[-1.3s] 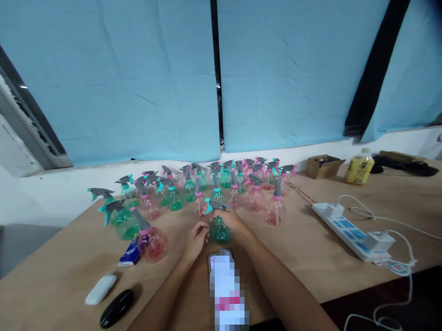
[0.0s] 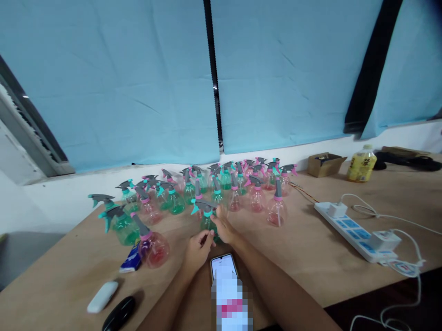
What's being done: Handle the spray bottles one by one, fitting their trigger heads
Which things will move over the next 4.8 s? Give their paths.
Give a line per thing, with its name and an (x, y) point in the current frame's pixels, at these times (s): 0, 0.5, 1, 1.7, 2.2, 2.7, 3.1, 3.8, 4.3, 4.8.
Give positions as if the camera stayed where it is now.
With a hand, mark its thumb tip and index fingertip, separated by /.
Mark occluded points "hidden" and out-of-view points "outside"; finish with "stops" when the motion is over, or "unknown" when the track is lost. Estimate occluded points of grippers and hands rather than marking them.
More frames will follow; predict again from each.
green spray bottle: (209, 225) (188, 224) (174, 220) stops
pink spray bottle: (200, 201) (200, 201) (200, 201) (203, 213) (207, 220) (216, 224) (220, 226) stops
left hand: (213, 233)/(215, 244) (207, 229)/(210, 235) (197, 222)/(197, 219) (209, 227)/(198, 212) (210, 230)/(202, 220) (210, 229)/(204, 214) (215, 231)/(214, 218) (206, 227)/(208, 229) (201, 226)/(202, 233) (202, 227)/(204, 230)
right hand: (212, 217)/(209, 213) (206, 228)/(200, 215) (209, 216)/(203, 218) (211, 218)/(209, 207) (211, 218)/(214, 209) (212, 218)/(212, 213) (213, 212)/(213, 208) (214, 218)/(209, 217) stops

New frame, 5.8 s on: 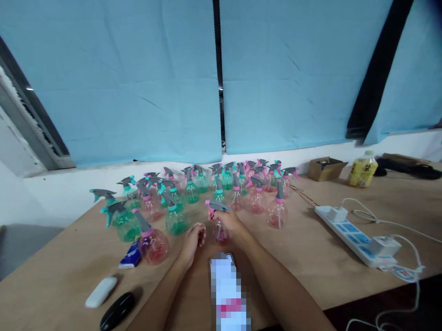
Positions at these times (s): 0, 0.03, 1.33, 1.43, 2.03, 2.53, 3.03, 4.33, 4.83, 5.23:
pink spray bottle: (221, 227) (221, 227) (204, 211) (201, 210) stops
green spray bottle: (219, 194) (219, 194) (219, 194) (219, 194) (219, 194) (218, 201) (219, 204) (223, 222) stops
left hand: (203, 227)/(205, 231) (203, 227)/(205, 231) (205, 225)/(206, 220) (205, 224)/(205, 219) (206, 224)/(206, 219) (207, 225)/(208, 222) (207, 226)/(209, 224) stops
right hand: (214, 216)/(211, 216) (213, 216)/(210, 216) (207, 220)/(209, 206) (207, 222)/(208, 207) (217, 208)/(228, 192) (217, 209)/(225, 195) (217, 211)/(225, 198) (218, 206)/(214, 201) (220, 208)/(213, 201) (218, 210)/(211, 203)

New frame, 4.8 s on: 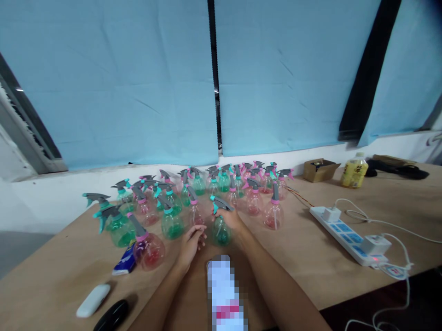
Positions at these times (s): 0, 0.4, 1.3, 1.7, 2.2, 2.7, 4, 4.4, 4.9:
green spray bottle: (221, 226) (222, 227) (222, 228) (222, 228) (225, 215) (219, 211) (216, 203) stops
right hand: (217, 211)/(209, 203) (215, 213)/(208, 206) (214, 214)/(207, 210) (213, 215)/(207, 210) (220, 208)/(224, 195) (218, 208)/(225, 202) (232, 206)/(239, 194) (231, 207)/(240, 194) (229, 203)/(238, 195)

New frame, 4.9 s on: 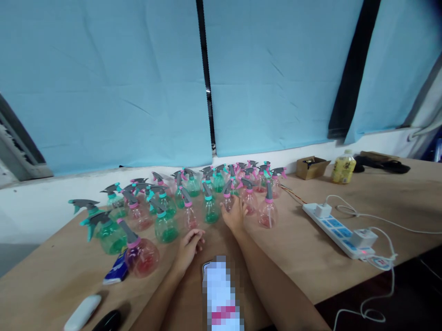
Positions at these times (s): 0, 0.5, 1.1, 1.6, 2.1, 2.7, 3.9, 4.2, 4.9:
pink spray bottle: (228, 202) (230, 210) (217, 231) (216, 234) (216, 235) (214, 234) (220, 228) (232, 211) (227, 205)
right hand: (224, 204)/(233, 196) (226, 207)/(234, 195) (211, 217)/(203, 210) (211, 220)/(204, 220) (211, 222)/(204, 222) (210, 222)/(202, 221) (215, 210)/(210, 208) (228, 204)/(232, 192) (226, 206)/(232, 197)

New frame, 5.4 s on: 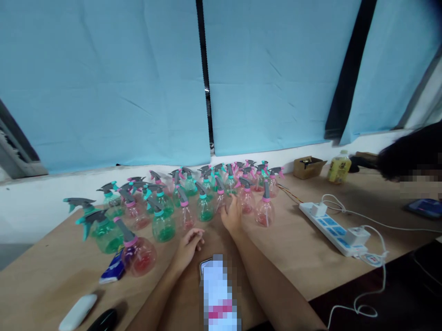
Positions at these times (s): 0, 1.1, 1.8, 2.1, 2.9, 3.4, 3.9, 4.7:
pink spray bottle: (247, 198) (237, 207) (216, 229) (217, 230) (217, 231) (216, 231) (216, 230) (229, 214)
right hand: (226, 206)/(231, 194) (232, 200)/(245, 190) (210, 217)/(202, 216) (211, 219)/(205, 220) (212, 219)/(207, 220) (211, 220)/(205, 220) (210, 219)/(207, 219) (223, 203)/(223, 197)

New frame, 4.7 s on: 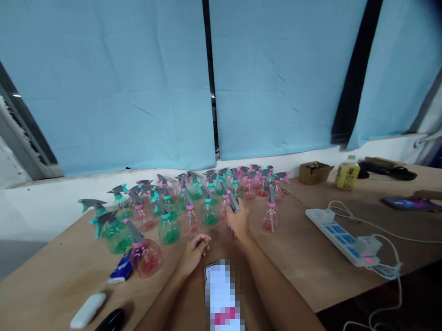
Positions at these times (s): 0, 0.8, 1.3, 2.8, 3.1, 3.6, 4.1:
pink spray bottle: (235, 218) (246, 205) stops
pink spray bottle: (270, 216) (270, 216) (270, 216) (232, 232) (231, 231) stops
right hand: (229, 207)/(228, 201) (243, 209)/(250, 197) (239, 206)/(248, 192) (225, 218)/(222, 218) stops

